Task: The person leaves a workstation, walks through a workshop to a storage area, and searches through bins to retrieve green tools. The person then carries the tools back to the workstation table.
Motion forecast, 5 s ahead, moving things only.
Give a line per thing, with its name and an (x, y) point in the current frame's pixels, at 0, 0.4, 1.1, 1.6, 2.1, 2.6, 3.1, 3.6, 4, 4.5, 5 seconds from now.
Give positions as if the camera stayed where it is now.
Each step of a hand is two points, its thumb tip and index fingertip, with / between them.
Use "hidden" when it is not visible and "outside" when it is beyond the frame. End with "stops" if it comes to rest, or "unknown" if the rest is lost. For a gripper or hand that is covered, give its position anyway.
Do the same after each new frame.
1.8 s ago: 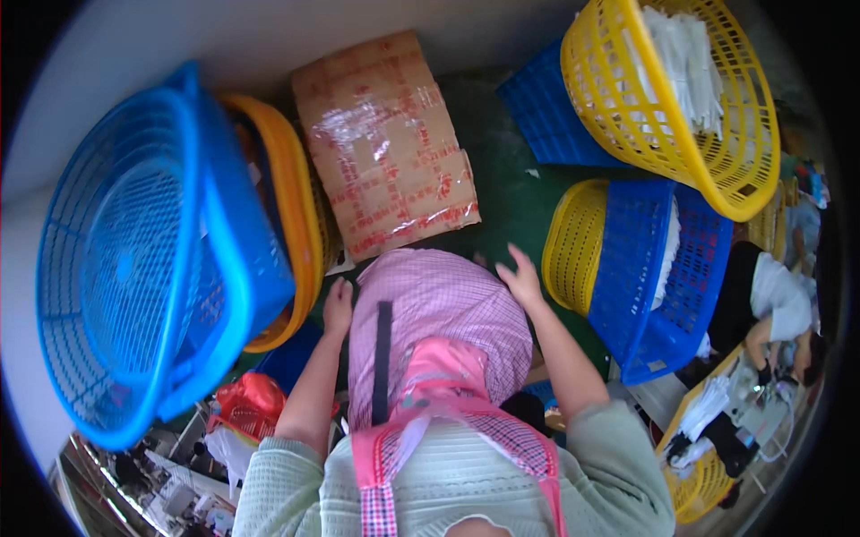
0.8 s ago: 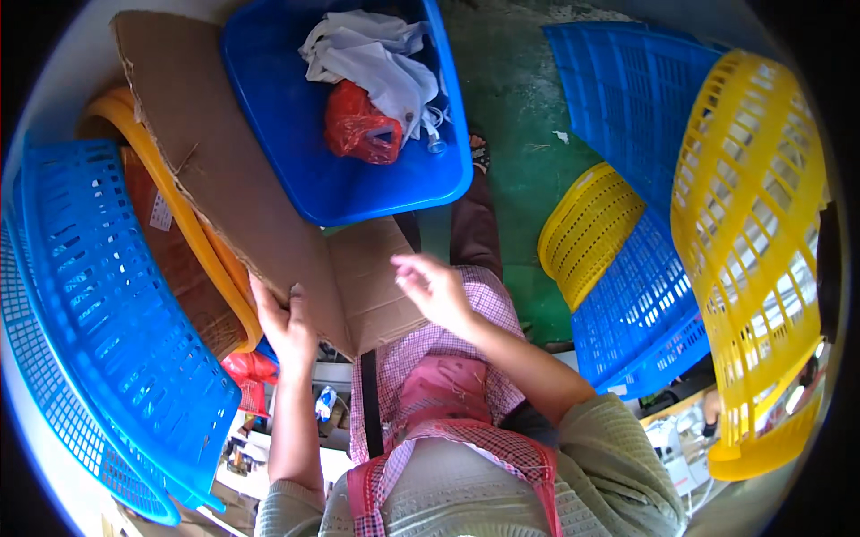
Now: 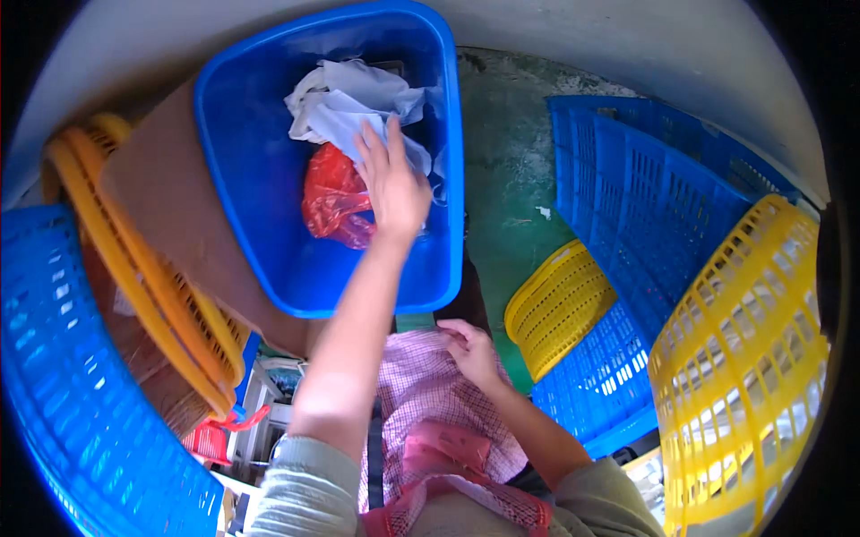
crumpled white paper with yellow stripe: (360, 124) (330, 201) (303, 179) (292, 171) (269, 136) (253, 135) (262, 133) (328, 131) (410, 132) (391, 170) (402, 223)
knotted red plastic bag: (336, 195) (336, 195) (336, 195) (336, 195) (336, 195) (336, 195) (336, 195) (336, 195) (342, 145) (352, 167) (379, 212)
left hand: (414, 168)/(403, 122) (350, 221)/(361, 193) (359, 223)/(348, 202) (375, 189)/(384, 179) (346, 150)/(355, 138) (283, 95)/(290, 77) (374, 148)/(383, 130) (286, 198)/(271, 181) (418, 213)/(423, 198) (311, 170)/(309, 162) (354, 144)/(354, 137)
right hand: (444, 338)/(441, 324) (432, 339)/(430, 329) (418, 336)/(420, 325) (414, 345)/(417, 333) (412, 340)/(416, 330) (408, 344)/(414, 329) (397, 346)/(398, 335) (336, 150)/(335, 125) (357, 161)/(343, 124) (388, 194)/(369, 178) (414, 313)/(393, 284)

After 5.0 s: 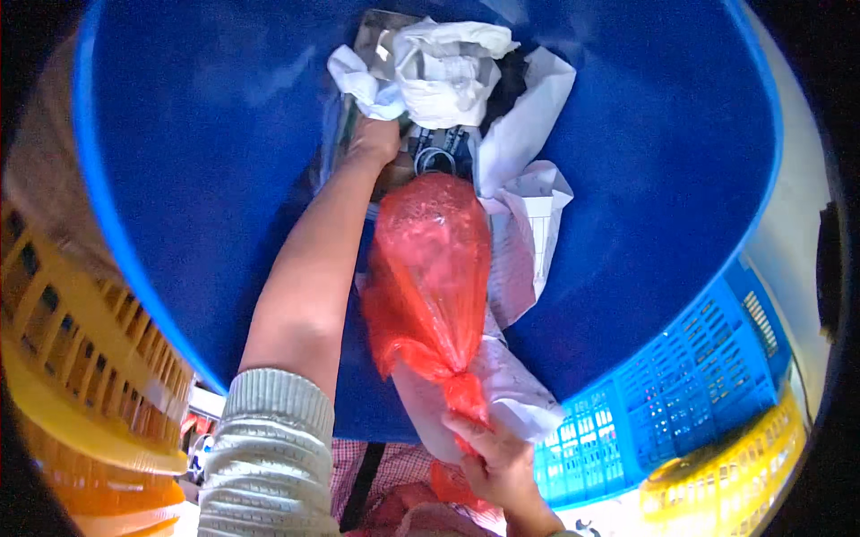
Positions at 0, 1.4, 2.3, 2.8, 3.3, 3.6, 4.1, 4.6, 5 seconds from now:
crumpled white paper with yellow stripe: (490, 336) (486, 322) (469, 188) stops
knotted red plastic bag: (430, 275) (431, 255) (437, 266) (377, 153) stops
bundle of green brushes: hidden (407, 124) (335, 401) (478, 438) (462, 363) (459, 346) (502, 386) (510, 468) (482, 468)
pair of green brushes: hidden hidden (432, 450) (563, 439) (574, 407) (574, 405) (542, 466) (534, 514) (495, 514)
left hand: (390, 131)/(391, 120) (392, 131)/(388, 120) (396, 500)/(400, 373) (538, 525)/(564, 450) (549, 433)/(546, 377) (546, 422)/(544, 390) (519, 474)/(514, 461) (539, 530)/(542, 512) (490, 527)/(499, 516)
right hand: (469, 449)/(455, 418) (463, 421)/(446, 389) (422, 365)/(430, 316) (538, 469)/(588, 408) (587, 411)/(589, 385) (582, 409)/(589, 392) (566, 452)/(569, 440) (545, 515)/(557, 493) (509, 523)/(498, 503)

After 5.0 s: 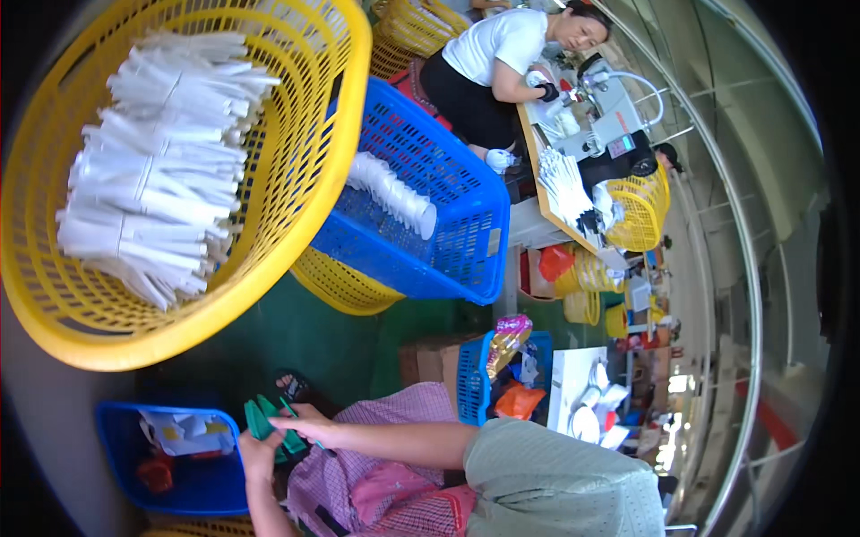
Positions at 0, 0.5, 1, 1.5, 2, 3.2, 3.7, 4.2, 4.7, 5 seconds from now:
cardboard sheet with red-printed tape: (167, 519) (167, 519) (167, 519) (167, 519) (167, 519) (200, 427) (200, 376) (211, 380) (207, 372) (207, 418)
bundle of green brushes: (263, 423) (261, 419) (237, 452) (186, 458) (161, 462) hidden hidden hidden hidden hidden
pair of green brushes: (290, 416) (313, 419) (249, 434) (262, 440) (299, 431) (396, 359) (414, 397) (334, 367) (276, 357) (286, 450)
left hand: (283, 431)/(279, 421) (256, 431)/(248, 421) (224, 474)/(220, 466) (170, 475)/(170, 477) (297, 508)/(296, 520) (243, 411)/(219, 397) (238, 444)/(204, 420) (220, 453)/(185, 428) (215, 467)/(178, 445) (201, 478)/(177, 462)
right hand: (274, 417)/(275, 417) (281, 386)/(274, 393) (221, 426)/(222, 427) (251, 439)/(254, 434) (289, 425)/(292, 422) (402, 358)/(400, 357) (415, 401)/(417, 398) (336, 371)/(335, 367) (278, 354)/(267, 353) (297, 446)/(292, 447)

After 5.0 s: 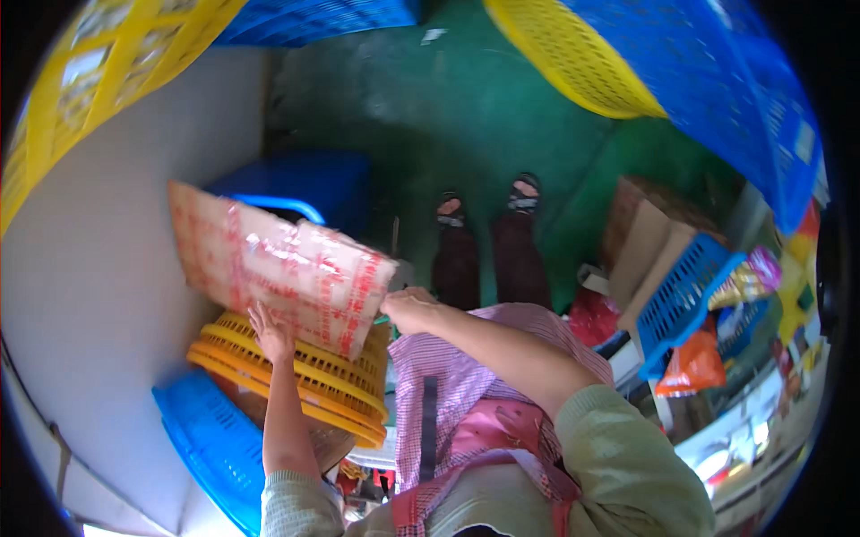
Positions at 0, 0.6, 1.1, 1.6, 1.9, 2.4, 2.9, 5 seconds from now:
cardboard sheet with red-printed tape: (282, 268) (307, 357) stops
pair of green brushes: (383, 320) (690, 340) (766, 405) (820, 316) (791, 297) hidden hidden hidden
left hand: (282, 322)/(258, 303) (474, 229)/(465, 201) (797, 327)/(796, 297) unknown
right hand: (399, 318)/(394, 315) (691, 335)/(697, 328) (776, 393)/(782, 388) (819, 311)/(821, 309) (793, 291)/(792, 294) (758, 286)/(755, 282) (798, 253)/(790, 252) (768, 331)/(765, 327)

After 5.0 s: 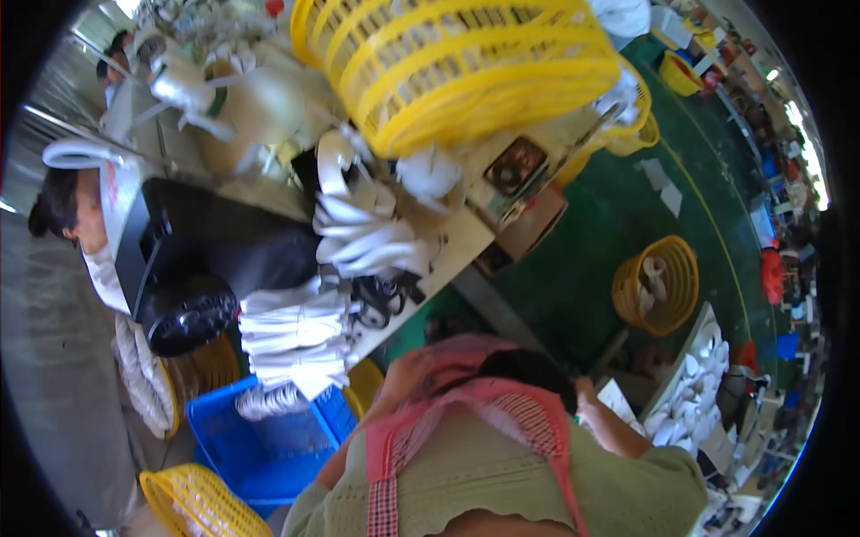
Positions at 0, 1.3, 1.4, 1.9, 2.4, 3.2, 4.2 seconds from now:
pair of green brushes: hidden (597, 302) (571, 294) (496, 317) (481, 322) (523, 308) (698, 231)
left hand: (431, 361)/(430, 354) (396, 311)/(374, 285) (422, 323)/(406, 297) (447, 334)/(444, 322) (433, 337)/(421, 317) (477, 330)/(471, 300) (667, 168)/(666, 169)
right hand: (566, 385)/(563, 387) (593, 305)/(590, 298) (565, 302)/(562, 290) (488, 327)/(485, 314) (471, 331)/(469, 317) (508, 314)/(515, 301) (692, 224)/(693, 229)

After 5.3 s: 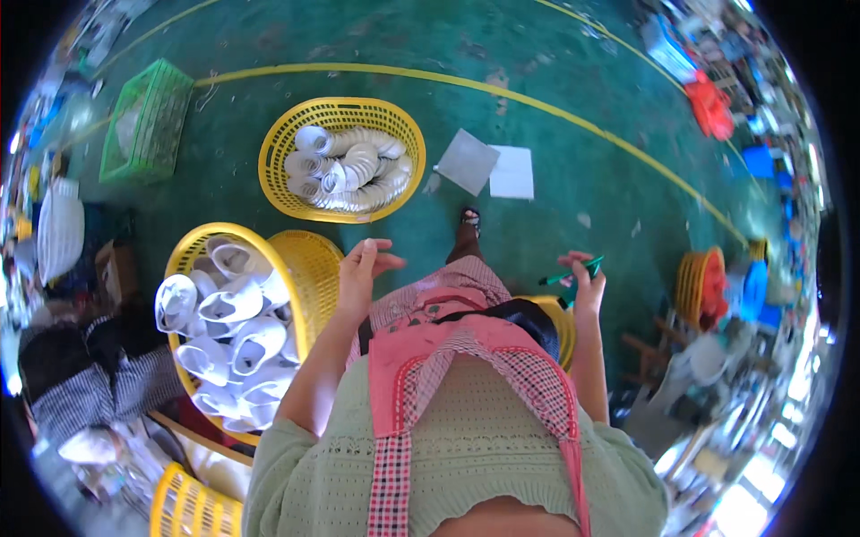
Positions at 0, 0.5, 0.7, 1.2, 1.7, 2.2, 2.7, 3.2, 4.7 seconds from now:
pair of green brushes: (571, 278) (516, 20) (541, 46) outside outside outside (124, 17) (117, 26) (51, 101)
left hand: (382, 245)/(389, 245) (358, 219)/(360, 223) (363, 102)/(358, 109) outside outside (127, 32)/(127, 36) (93, 65)/(92, 66) unknown
right hand: (577, 261)/(574, 254) (517, 11)/(510, 12) (540, 37)/(542, 41) outside outside outside (123, 15)/(124, 15) (114, 28)/(116, 27) (50, 102)/(51, 100)

